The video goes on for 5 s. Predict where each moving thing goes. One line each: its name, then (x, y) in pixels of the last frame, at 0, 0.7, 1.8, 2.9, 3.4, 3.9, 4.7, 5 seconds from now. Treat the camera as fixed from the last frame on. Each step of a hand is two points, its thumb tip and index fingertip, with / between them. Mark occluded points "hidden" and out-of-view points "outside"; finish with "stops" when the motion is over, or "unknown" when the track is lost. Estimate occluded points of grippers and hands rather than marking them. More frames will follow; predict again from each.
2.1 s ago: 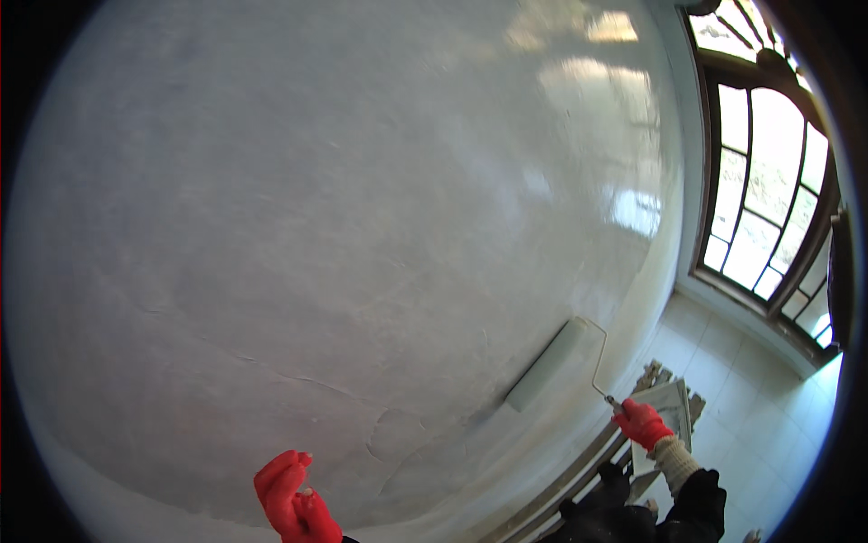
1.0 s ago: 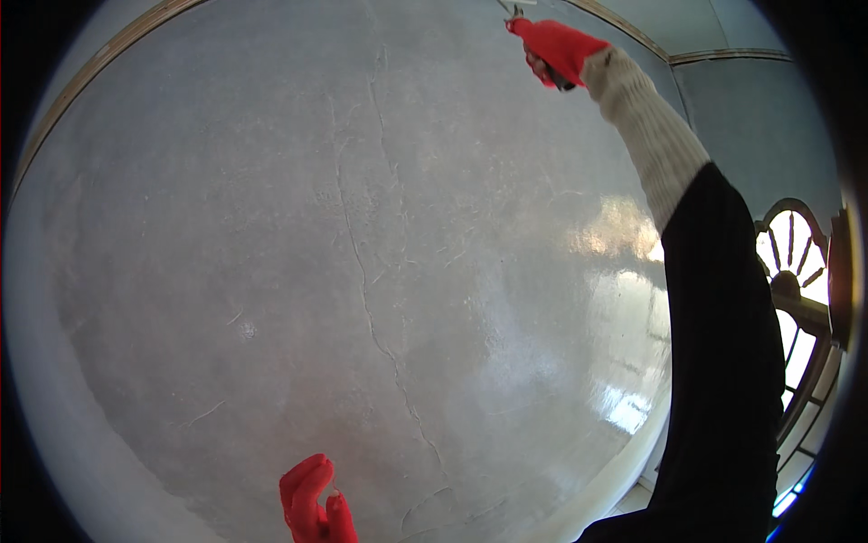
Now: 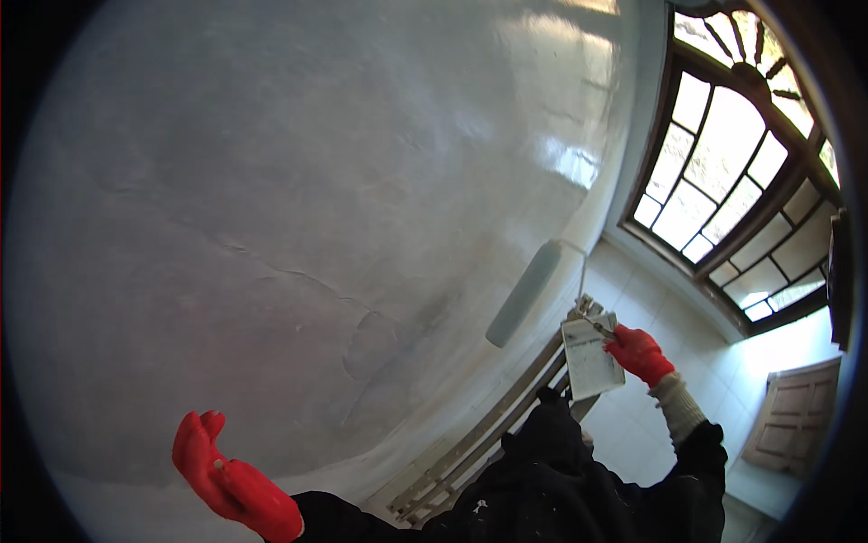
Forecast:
paint roller: (530, 293) (500, 328) (442, 264) (495, 344) (498, 341) (477, 306) hidden hidden
left hand: (217, 460)/(196, 417) (265, 429)/(250, 400) (236, 490)/(207, 454) (270, 441)/(245, 405) (283, 425)/(263, 394) (265, 445)/(247, 411) (200, 518)/(174, 498) (198, 516)/(170, 500)
right hand: (608, 340)/(617, 337) (545, 358)/(553, 360) (514, 339)/(527, 336) (537, 377)/(545, 378) (535, 368)/(544, 369) (540, 356)/(551, 355) outside unknown

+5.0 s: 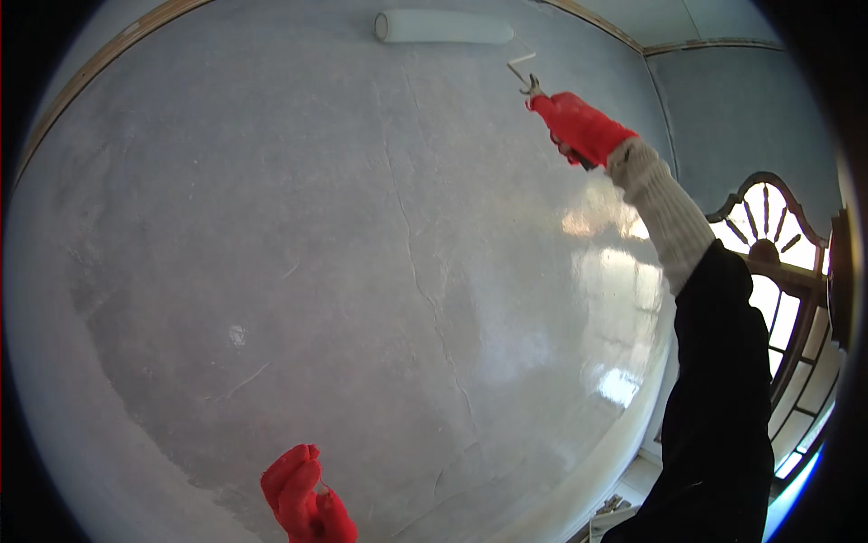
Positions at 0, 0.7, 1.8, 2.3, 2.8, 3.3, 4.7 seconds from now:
paint roller: (448, 27) (507, 32) (516, 537) (507, 525) (489, 471) (470, 282) (417, 133)
left hand: (326, 487)/(317, 461) (309, 498)/(293, 468) (335, 492)/(330, 471) (330, 501)/(329, 478) (311, 512)/(310, 487) (262, 524)/(255, 497) outside/(233, 526)
right hand: (534, 98)/(554, 125) (506, 41)/(517, 63) outside outside (545, 529)/(553, 528) (549, 387)/(549, 393) (520, 237)/(526, 248)

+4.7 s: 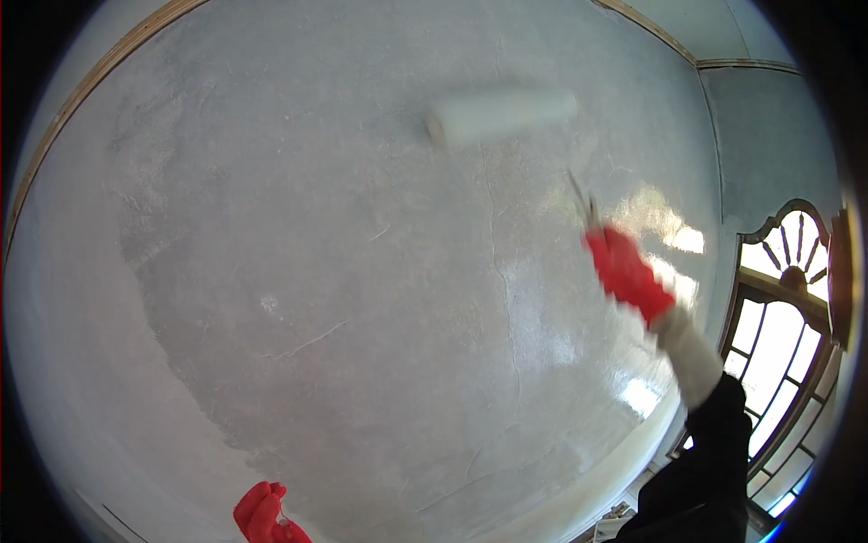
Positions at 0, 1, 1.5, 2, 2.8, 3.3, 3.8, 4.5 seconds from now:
paint roller: (505, 115) (539, 419) (532, 514) (526, 524) (518, 474) (535, 263) (487, 6) (625, 174)
left hand: (283, 519)/(276, 490) (365, 466)/(365, 435) (426, 458)/(422, 438) (425, 447)/(414, 426) (386, 450)/(385, 424) (313, 469)/(309, 443) (299, 439)/(291, 413) (266, 435)/(261, 405)
right hand: (593, 228)/(595, 239) (573, 480)/(579, 480) outside outside (560, 527)/(567, 530) (593, 377)/(593, 382) (502, 4)/(522, 33) (668, 332)/(664, 345)

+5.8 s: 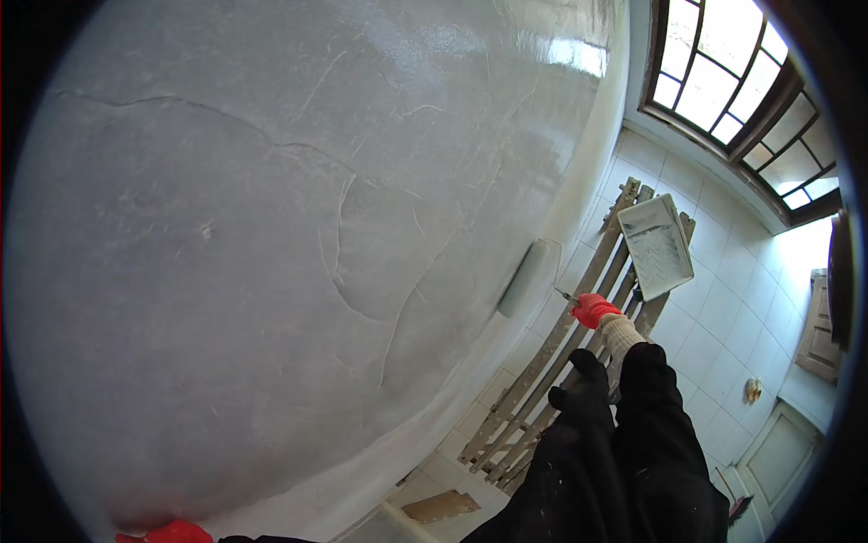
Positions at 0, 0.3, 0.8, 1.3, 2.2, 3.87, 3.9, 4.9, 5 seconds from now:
paint roller: (526, 278) (514, 275) (440, 222) hidden hidden hidden hidden hidden hidden
left hand: outside/(122, 533) (149, 538)/(124, 529) (171, 529)/(141, 527) (174, 511)/(142, 513) (171, 535)/outside unknown

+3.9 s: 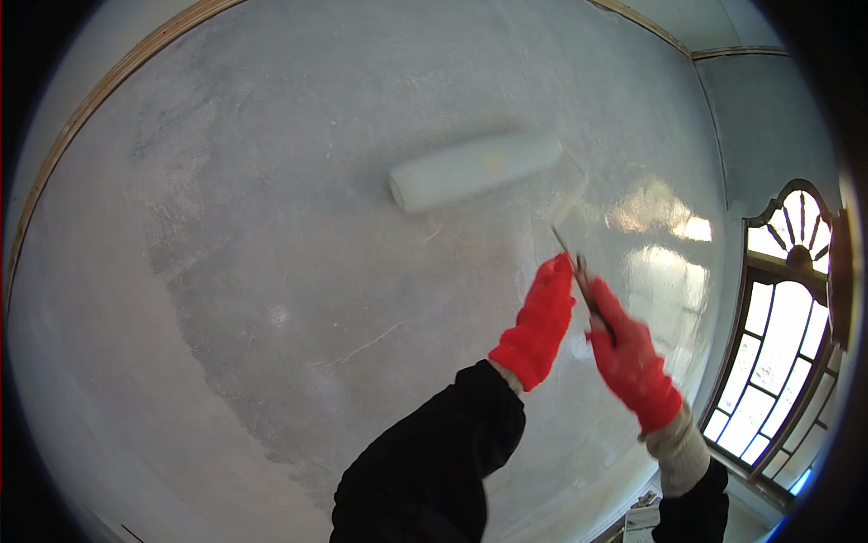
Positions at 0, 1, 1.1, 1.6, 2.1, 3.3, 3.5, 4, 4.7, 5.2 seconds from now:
paint roller: (477, 171) (457, 116) (428, 53) (503, 277) (460, 156) outside (405, 19) (386, 3) outside (440, 95)
left hand: (563, 252)/(566, 251) (182, 394)/(158, 377) (184, 385)/(159, 370) unknown
right hand: (597, 311)/(595, 262) (568, 249)/(570, 202) (544, 175)/(544, 132) (566, 409)/(577, 372) (553, 334)/(564, 289) (491, 92)/(493, 62) (505, 124)/(506, 96) (490, 80)/(492, 53) (474, 33)/(474, 19) (558, 250)/(562, 201)

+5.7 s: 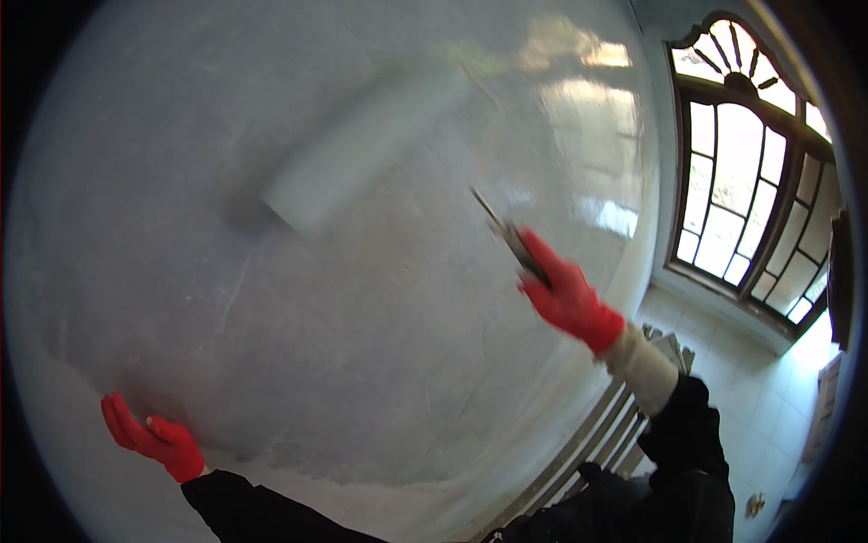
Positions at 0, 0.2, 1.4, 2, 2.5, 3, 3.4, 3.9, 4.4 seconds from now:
paint roller: (369, 147) (317, 79) (559, 403) (550, 392) (519, 362) (475, 203) hidden hidden hidden
right hand: (525, 281)/(524, 230) (491, 234)/(490, 188) (589, 435)/(595, 432) (589, 423)/(594, 419) (593, 410)/(594, 396) (587, 306)/(583, 289) outside unknown

